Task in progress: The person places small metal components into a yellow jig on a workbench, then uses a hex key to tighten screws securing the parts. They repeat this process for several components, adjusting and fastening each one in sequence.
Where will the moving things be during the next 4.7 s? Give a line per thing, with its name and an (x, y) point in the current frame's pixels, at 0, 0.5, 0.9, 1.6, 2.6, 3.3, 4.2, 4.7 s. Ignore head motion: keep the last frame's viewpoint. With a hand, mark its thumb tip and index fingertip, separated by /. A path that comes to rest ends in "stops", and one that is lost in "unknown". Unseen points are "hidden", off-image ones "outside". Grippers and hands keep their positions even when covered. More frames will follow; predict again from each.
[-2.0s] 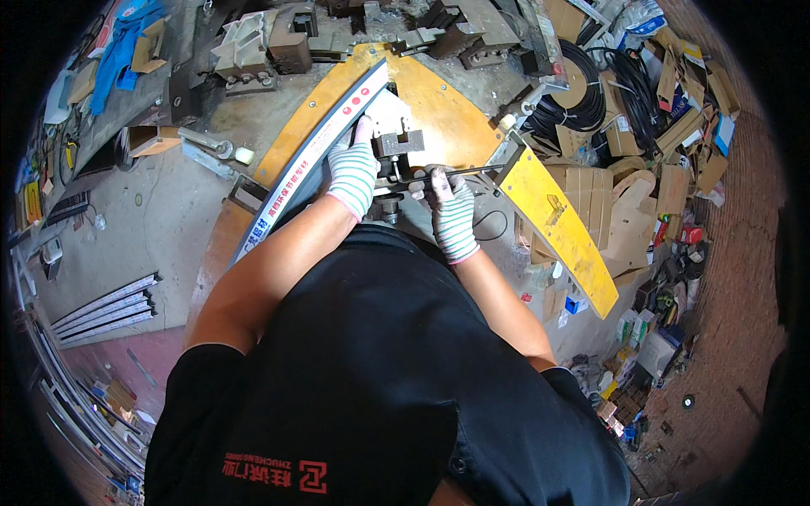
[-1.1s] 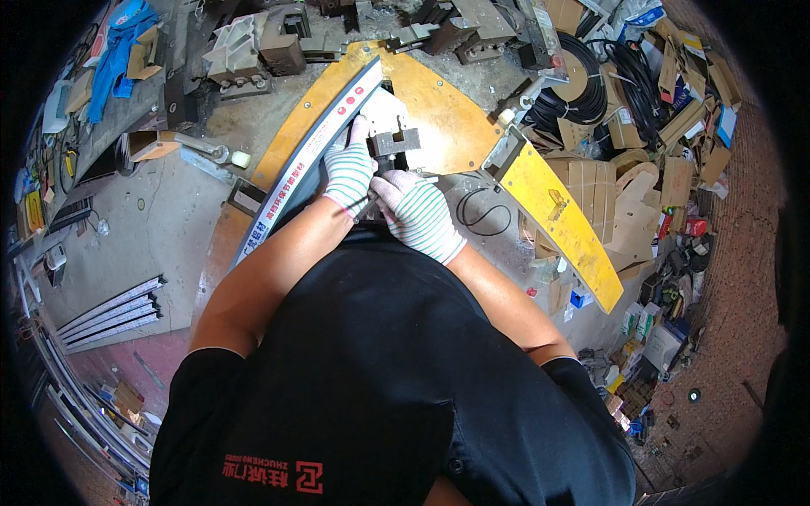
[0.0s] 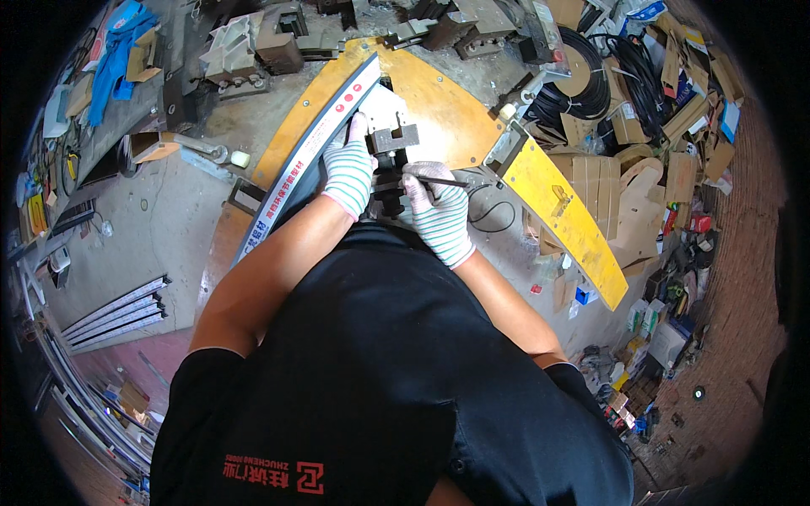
long aluminium profile with printed white film: (286, 185) (289, 183) (291, 177) (306, 215) (330, 181) (291, 184) stops
black hex key: (438, 181) (458, 176) (430, 201) (406, 172) (401, 204) (451, 170) (423, 177) (462, 172)
left hand: (361, 113)/(361, 123) (354, 113)/(362, 128) (349, 143)/(347, 138) (307, 111)/(298, 129) (358, 117)/(346, 73) (357, 136)/(406, 107) stops
right hand: (410, 178)/(410, 170) (446, 162)/(423, 173) (442, 173)/(422, 180) (428, 209)/(429, 200) (375, 186)/(375, 188) (388, 163)/(384, 168) (396, 165)/(393, 160) (395, 169)/(391, 175)

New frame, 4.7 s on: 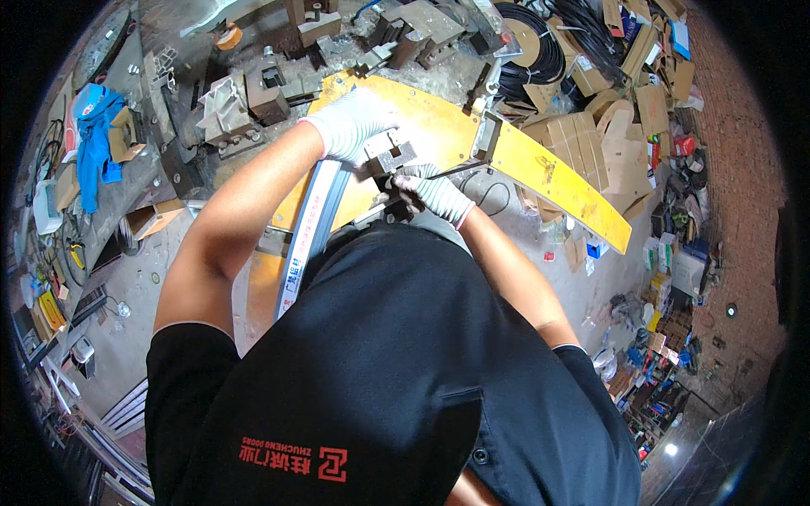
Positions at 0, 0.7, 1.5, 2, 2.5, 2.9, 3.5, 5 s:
long aluminium profile with printed white film: (310, 221) (295, 240) (282, 318) (284, 305) (326, 127) (344, 109) (340, 120) (278, 303)
black hex key: (454, 170) (447, 178) (417, 236) (429, 206) (454, 167) hidden hidden hidden
left hand: (359, 163)/(393, 128) (323, 138)/(307, 128) (315, 161)/(295, 161) (328, 151)/(304, 151) (345, 131)/(325, 139) (348, 125)/(332, 134) (347, 130)/(328, 136) (310, 145)/(297, 150)
right hand: (396, 183)/(394, 189) (411, 178)/(397, 182) (394, 210)/(387, 207) (403, 197)/(398, 203) (467, 171)/(440, 168) (423, 189)/(429, 176) (422, 197)/(422, 183) (400, 209)/(398, 214)

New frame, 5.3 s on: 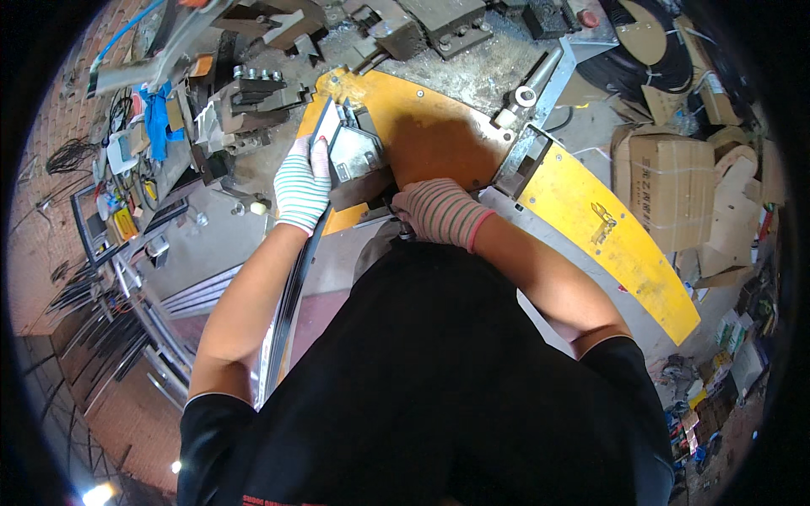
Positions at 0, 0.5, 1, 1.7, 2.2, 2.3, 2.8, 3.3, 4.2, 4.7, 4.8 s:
long aluminium profile with printed white film: (300, 266) (355, 102) (362, 97) (366, 96) (348, 116) (311, 244) (311, 244) (311, 244) (343, 121) (290, 288) (291, 293)
left hand: (321, 142)/(314, 139) (332, 136)/(327, 132) (337, 132)/(333, 129) (339, 127)/(336, 125) (311, 149)/(304, 133) (333, 184)/(334, 171) (370, 173)/(382, 162) (379, 158)/(396, 157) (332, 142)/(323, 147) (308, 160)/(303, 171) (305, 161)/(302, 171)
right hand: (405, 215)/(408, 211) (405, 204)/(412, 201) (406, 203)/(414, 199) (404, 195)/(430, 193) (403, 198)/(431, 196) (403, 199)/(430, 196) (414, 196)/(453, 190) (425, 188)/(466, 190) (409, 209)/(429, 204) (408, 221)/(406, 219) (407, 223)/(405, 223)

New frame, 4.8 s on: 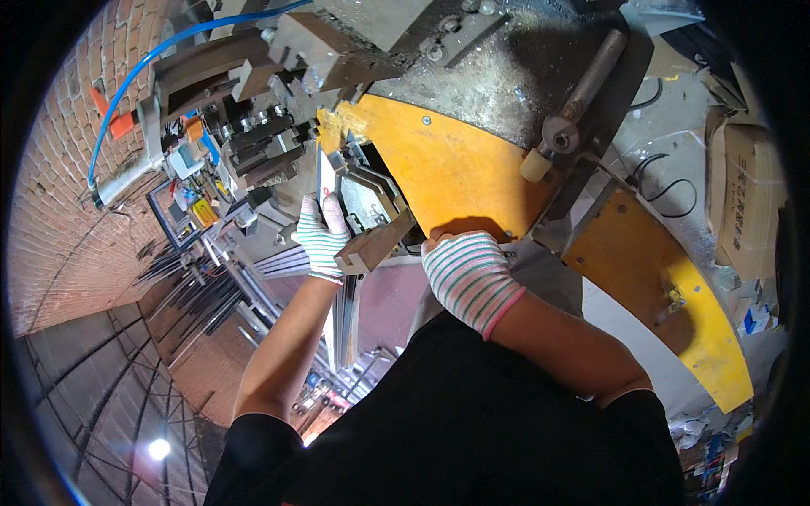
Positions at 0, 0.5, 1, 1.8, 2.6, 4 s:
long aluminium profile with printed white film: (344, 301) (340, 311) (359, 274) (359, 256) stops
left hand: (329, 195)/(333, 200) (315, 202)/(320, 193) (341, 180)/(337, 176) (394, 201)/(408, 196) (404, 183)/(417, 179) (400, 197)/(408, 192)
right hand: (440, 260)/(442, 255) (429, 274)/(430, 264) (432, 246)/(460, 236) (444, 236)/(474, 217) (435, 241)/(473, 233) (457, 248)/(461, 229)

